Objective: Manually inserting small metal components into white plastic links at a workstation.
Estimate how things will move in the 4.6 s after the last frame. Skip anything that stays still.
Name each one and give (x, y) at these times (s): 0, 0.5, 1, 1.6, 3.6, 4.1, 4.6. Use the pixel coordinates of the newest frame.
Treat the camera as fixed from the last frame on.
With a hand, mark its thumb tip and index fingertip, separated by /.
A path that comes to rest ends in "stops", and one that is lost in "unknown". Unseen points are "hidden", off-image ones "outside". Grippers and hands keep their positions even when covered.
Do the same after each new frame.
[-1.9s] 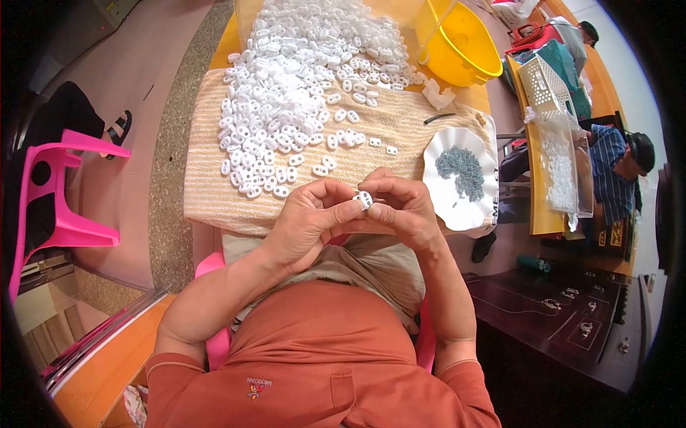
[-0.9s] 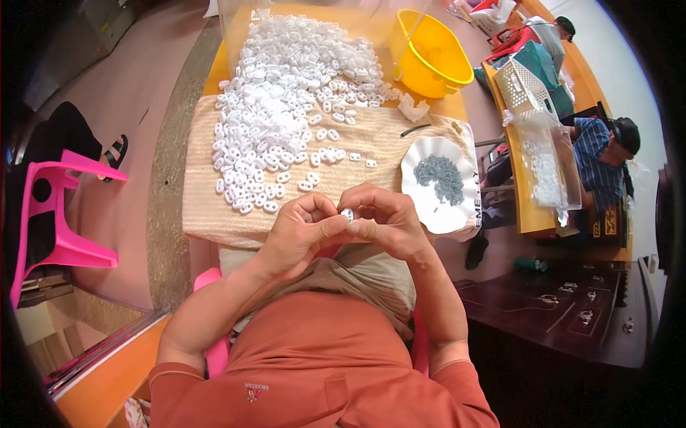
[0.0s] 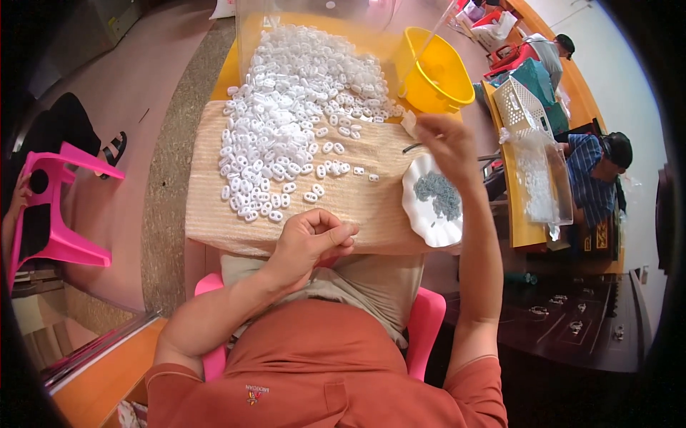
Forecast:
small white two-hole plastic insert: (359, 170) (359, 170) (354, 170) hidden (359, 245) stops
left hand: (345, 228)/(346, 230) (345, 228)/(344, 230) (347, 229)/(345, 231) (347, 228)/(343, 230) (352, 242)/(362, 235) stops
right hand: (416, 132)/(416, 119) (374, 179)/(370, 167) (358, 177)/(356, 163) (365, 177)/(359, 170) (439, 222)/(439, 216) (435, 219)/(437, 215) (436, 216)/(436, 215)

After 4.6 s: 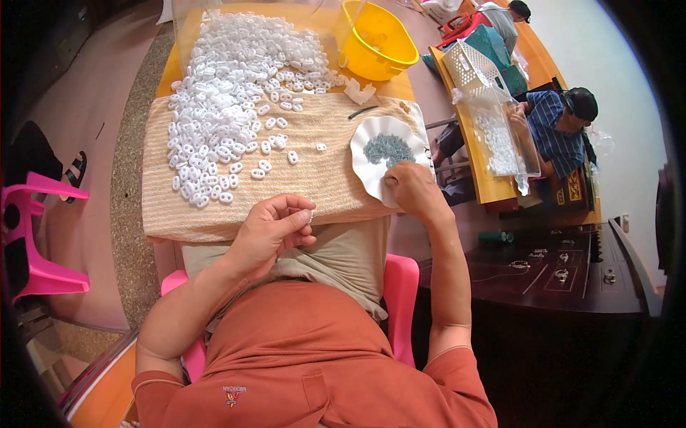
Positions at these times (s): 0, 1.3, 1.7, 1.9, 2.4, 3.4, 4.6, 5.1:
left hand: (305, 212)/(311, 207) (314, 220)/(314, 217) (315, 219)/(314, 216) (316, 223)/(315, 220) (315, 222)/(314, 219) (309, 213)/(306, 211) stops
right hand: (392, 178)/(393, 177) (354, 203)/(356, 194) (329, 227)/(333, 215) (329, 229)/(332, 222) (327, 223)/(324, 225) (380, 187)/(383, 182) (393, 181)/(395, 178) (324, 224)/(321, 215)

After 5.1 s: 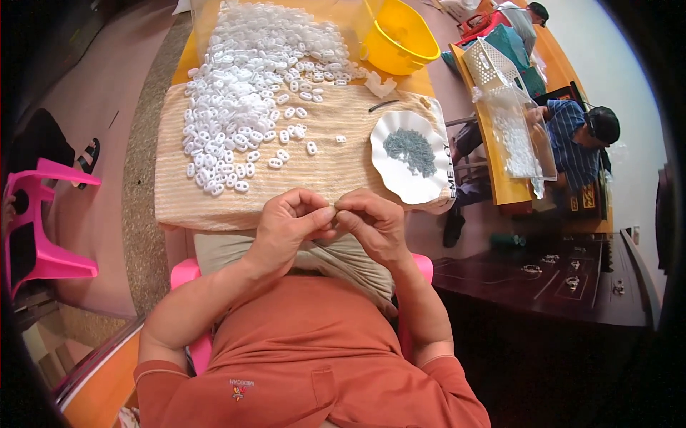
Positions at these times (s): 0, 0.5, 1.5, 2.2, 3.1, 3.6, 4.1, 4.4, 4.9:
white oval plastic link: (312, 148) (312, 148) (312, 148) (312, 148) (312, 148) (312, 148) (317, 151) (320, 153) (326, 156)
small white two-hole plastic insert: hidden hidden (327, 205) (326, 206) (326, 200) (313, 189) (310, 184) stops
tiny metal spring: hidden (334, 203) (333, 206) (332, 206) (330, 199) (319, 186) (317, 182) (315, 180) (312, 178)
left hand: (326, 209)/(325, 205) (324, 207)/(326, 205) (321, 208)/(327, 198) (323, 210)/(326, 200) (321, 206)/(324, 197) (309, 193)/(312, 184) (306, 189)/(307, 180) unknown
right hand: (341, 218)/(339, 208) (340, 212)/(337, 207) (339, 207)/(336, 205) (337, 209)/(333, 207) (336, 202)/(328, 202) (333, 165)/(334, 156) (321, 151)/(322, 147) (324, 155)/(319, 144) (334, 161)/(328, 149)

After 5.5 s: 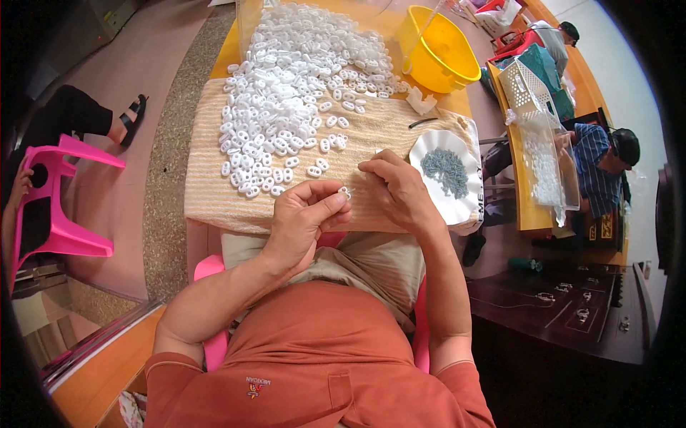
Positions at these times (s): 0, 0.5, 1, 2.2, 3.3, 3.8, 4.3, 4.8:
white oval plastic link: hidden hidden (371, 174) (359, 192) (353, 198) (358, 200) (359, 204) (357, 208)
right hand: (374, 176)/(368, 164) (370, 178)/(363, 168) (372, 188)/(365, 168) (363, 202)/(354, 184) (359, 207)/(349, 188) (362, 211)/(352, 190) (365, 217)/(355, 194) (360, 223)/(352, 197)

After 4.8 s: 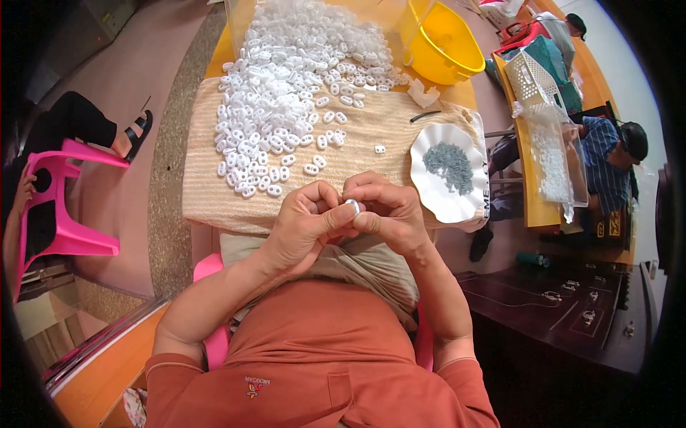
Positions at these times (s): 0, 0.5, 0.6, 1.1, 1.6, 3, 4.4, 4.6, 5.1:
white oval plastic link: (353, 208) (362, 204) (369, 196) (456, 43) hidden hidden hidden hidden hidden
small white two-hole plastic insert: (379, 149) (379, 149) (379, 149) (379, 149) hidden (362, 209) stops
left hand: (348, 209)/(334, 211) (349, 205)/(350, 203) (349, 202)/(350, 200) (348, 204)/(349, 201) (351, 207)/(351, 205) (355, 217)/(362, 203) (355, 217)/(358, 206) stops
right hand: (356, 223)/(347, 197) (366, 210)/(362, 195) (375, 198)/(372, 187) (471, 61)/(474, 50) (382, 152)/(382, 145) (382, 213)/(380, 204) (458, 196)/(456, 188) (454, 195)/(453, 187) (386, 213)/(383, 206)

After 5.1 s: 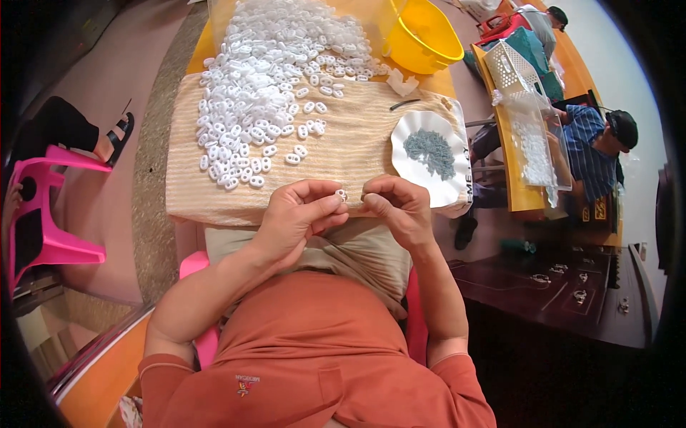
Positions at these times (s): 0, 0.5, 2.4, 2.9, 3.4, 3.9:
tiny metal spring: (362, 197) (347, 199) stops
right hand: (369, 199)/(366, 192) (354, 200)/(349, 196) stops

